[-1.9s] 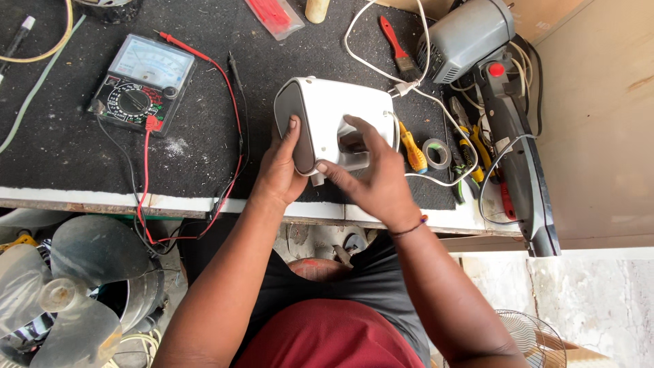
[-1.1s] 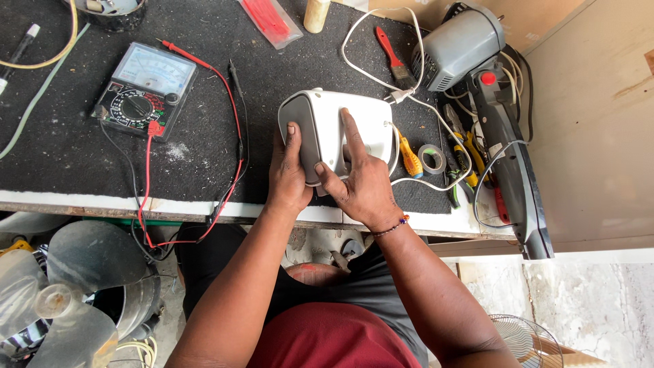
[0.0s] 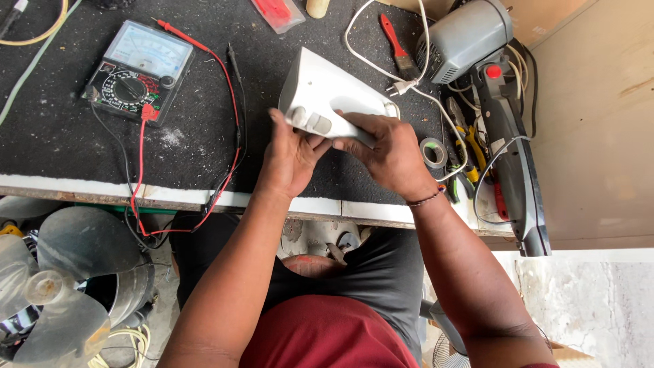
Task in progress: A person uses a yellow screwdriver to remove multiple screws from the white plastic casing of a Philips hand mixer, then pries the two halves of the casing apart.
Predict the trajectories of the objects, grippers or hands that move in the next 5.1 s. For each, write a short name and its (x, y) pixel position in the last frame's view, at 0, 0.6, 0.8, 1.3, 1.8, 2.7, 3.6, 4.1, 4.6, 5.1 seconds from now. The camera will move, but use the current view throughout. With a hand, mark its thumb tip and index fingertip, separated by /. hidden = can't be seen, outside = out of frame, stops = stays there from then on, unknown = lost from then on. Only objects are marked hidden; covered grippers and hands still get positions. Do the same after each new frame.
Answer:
white hand mixer: (335, 100) (337, 101) (342, 101) (336, 90) (343, 90) (344, 91) (347, 92) (329, 89) (343, 70) (343, 89)
yellow-handled screwdriver: (422, 112) (422, 112) (422, 112) (422, 112) (422, 112) (422, 112) (422, 112) (412, 132) (427, 133) (422, 135)
metal screwdriver shaft: hidden hidden hidden (396, 105) (396, 105) (396, 105) (396, 105) (388, 110) (412, 103) (405, 106)
left hand: (271, 112)/(308, 94) (351, 112)/(352, 113) (357, 98)/(353, 107) (369, 89)/(348, 102) (367, 92)/(351, 98) (347, 143)/(345, 127) (358, 140)/(335, 104) (310, 99)/(311, 72) (337, 115)/(341, 74) (356, 141)/(354, 112)
right hand: (332, 144)/(337, 118) (358, 104)/(349, 97) (376, 122)/(360, 102) (364, 138)/(360, 126) (361, 143)/(360, 132) (360, 147)/(361, 127) (384, 141)/(384, 120) (398, 146)/(404, 130) (414, 142)/(414, 130) (404, 146)/(408, 126)

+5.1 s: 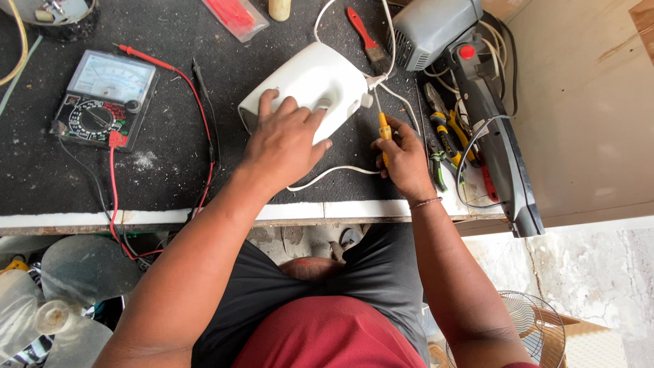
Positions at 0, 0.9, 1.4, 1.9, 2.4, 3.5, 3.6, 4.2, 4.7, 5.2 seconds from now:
yellow-handled screwdriver: (384, 131) (312, 153) (292, 155) (299, 153) (315, 151) (313, 153) (311, 152) (303, 143) (310, 144) (327, 150)
metal screwdriver shaft: (377, 100) (284, 125) (274, 122) (278, 123) (279, 124) (274, 124) (274, 123) (274, 121) (277, 122) (281, 124)
left hand: (328, 143)/(322, 113) (260, 77)/(262, 100) (257, 77)/(256, 106) (263, 80)/(265, 106) (261, 79)/(268, 97) (257, 78)/(263, 97) (257, 78)/(263, 94) (256, 78)/(260, 99) (258, 81)/(266, 94) (262, 82)/(269, 96)
right hand: (380, 141)/(383, 120) (332, 166)/(332, 146) (320, 168)/(314, 137) (323, 163)/(313, 132) (317, 159)/(318, 138) (311, 162)/(311, 135) (309, 161)/(312, 134) (315, 162)/(292, 133) (322, 155)/(299, 133) (313, 158)/(318, 112)

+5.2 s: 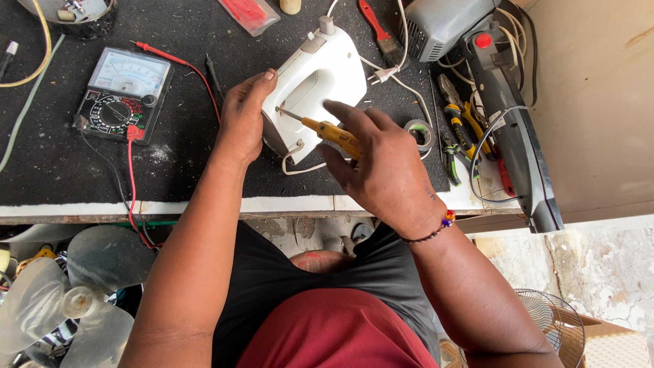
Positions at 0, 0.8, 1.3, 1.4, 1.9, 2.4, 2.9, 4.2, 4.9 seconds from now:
white hand mixer: (314, 92) (319, 91) (315, 78) (318, 79) (319, 79) (320, 77) (325, 82) (314, 71) (290, 84)
yellow-handled screwdriver: (329, 133) (382, 139) (384, 129) (387, 123) (380, 119) (366, 122) (390, 121) (400, 112) (398, 126)
metal screwdriver shaft: (290, 114) (352, 113) (389, 79) (410, 80) (427, 134) (416, 129) (434, 122) (446, 78) (368, 94)
left hand: (272, 74)/(279, 88) (285, 77)/(297, 90) (337, 107)/(321, 82) (337, 102)/(323, 81) (331, 97)/(327, 75) (328, 93)/(324, 75) (342, 100)/(333, 79) (325, 102)/(310, 55) (244, 87)/(249, 83)
right hand: (322, 149)/(326, 102) (378, 151)/(383, 129) (386, 130)/(384, 117) (383, 128)/(386, 115) (386, 117)/(390, 118) (370, 120)/(377, 117) (373, 122)/(393, 115) (388, 113)/(399, 102) (392, 137)/(396, 119)

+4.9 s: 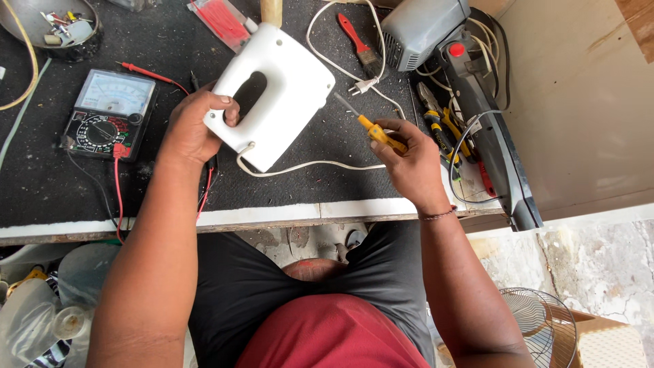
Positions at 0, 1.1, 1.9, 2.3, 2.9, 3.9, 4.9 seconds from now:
white hand mixer: (272, 97) (275, 114) stops
yellow-handled screwdriver: (377, 133) (382, 155) (355, 152) (343, 151) (342, 150) (341, 151) hidden
metal screwdriver shaft: (346, 104) (342, 145) hidden hidden hidden hidden hidden
left hand: (227, 102)/(232, 97) (305, 119)/(282, 65) (307, 115)/(279, 64) (306, 112)/(276, 64) (306, 110)/(273, 63) stops
right hand: (372, 144)/(375, 126) (381, 161)/(397, 147) (331, 163)/(324, 147) (334, 162)/(362, 155) (342, 160)/(348, 144) (348, 160)/(335, 145) (344, 147)/(336, 141)

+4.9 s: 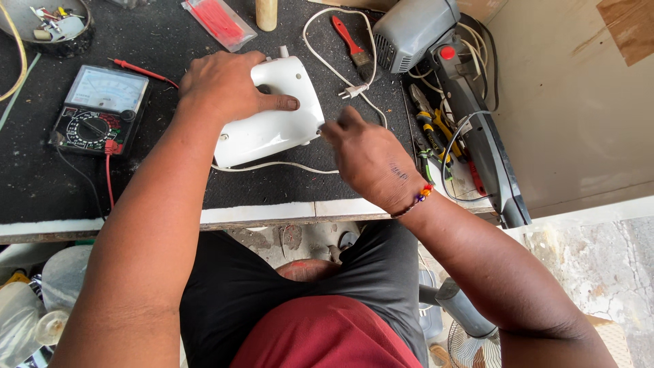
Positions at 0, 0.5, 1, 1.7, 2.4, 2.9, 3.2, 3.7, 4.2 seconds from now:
white hand mixer: (268, 110) (268, 110) (268, 110) (268, 116) (285, 95) (288, 82) (290, 92) (286, 81) (299, 79)
yellow-handled screwdriver: hidden hidden hidden (359, 141) (371, 146) (372, 147) (370, 152) (362, 154) hidden
metal screwdriver shaft: hidden hidden hidden (334, 122) (357, 116) (359, 117) (354, 124) (343, 128) hidden
left hand: (301, 105)/(263, 62) (302, 105)/(264, 63) (300, 104)/(263, 64) (299, 113)/(264, 61) (310, 114)/(302, 92) (310, 110)/(309, 78) (314, 113)/(311, 82) (306, 93)/(282, 72) (291, 106)/(294, 100)
right hand: (338, 145)/(330, 139) (338, 141)/(318, 123) (349, 144)/(322, 137) (359, 153)/(366, 138) (366, 154)/(374, 135) (367, 155)/(376, 136) (365, 158)/(369, 140) (361, 164)/(360, 144) (331, 138)/(343, 114)

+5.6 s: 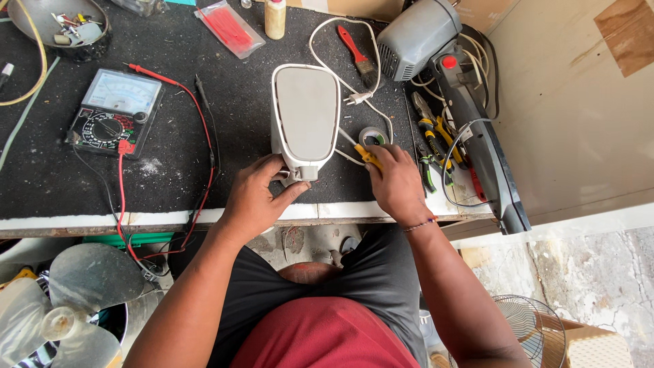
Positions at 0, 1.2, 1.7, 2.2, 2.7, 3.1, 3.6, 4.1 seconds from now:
yellow-handled screwdriver: (366, 155) (332, 198) (330, 207) (362, 196) (384, 201) (367, 219) (344, 257) (350, 248)
metal screwdriver shaft: (345, 136) (309, 178) (277, 162) (293, 142) (338, 181) (335, 208) (313, 253) (320, 240)
left hand: (306, 184)/(296, 168) (306, 180)/(314, 182) (259, 151)/(276, 152) (265, 123)/(274, 119) (330, 189)/(344, 171) (326, 218)/(318, 221) (315, 262)/(307, 261) (310, 240)/(303, 238)
right hand: (366, 165)/(366, 147) (344, 209)/(318, 172) (336, 221)/(313, 189) (357, 209)/(347, 183) (370, 217)/(367, 188) (360, 239)/(350, 207) (337, 276)/(321, 256) (347, 266)/(336, 241)

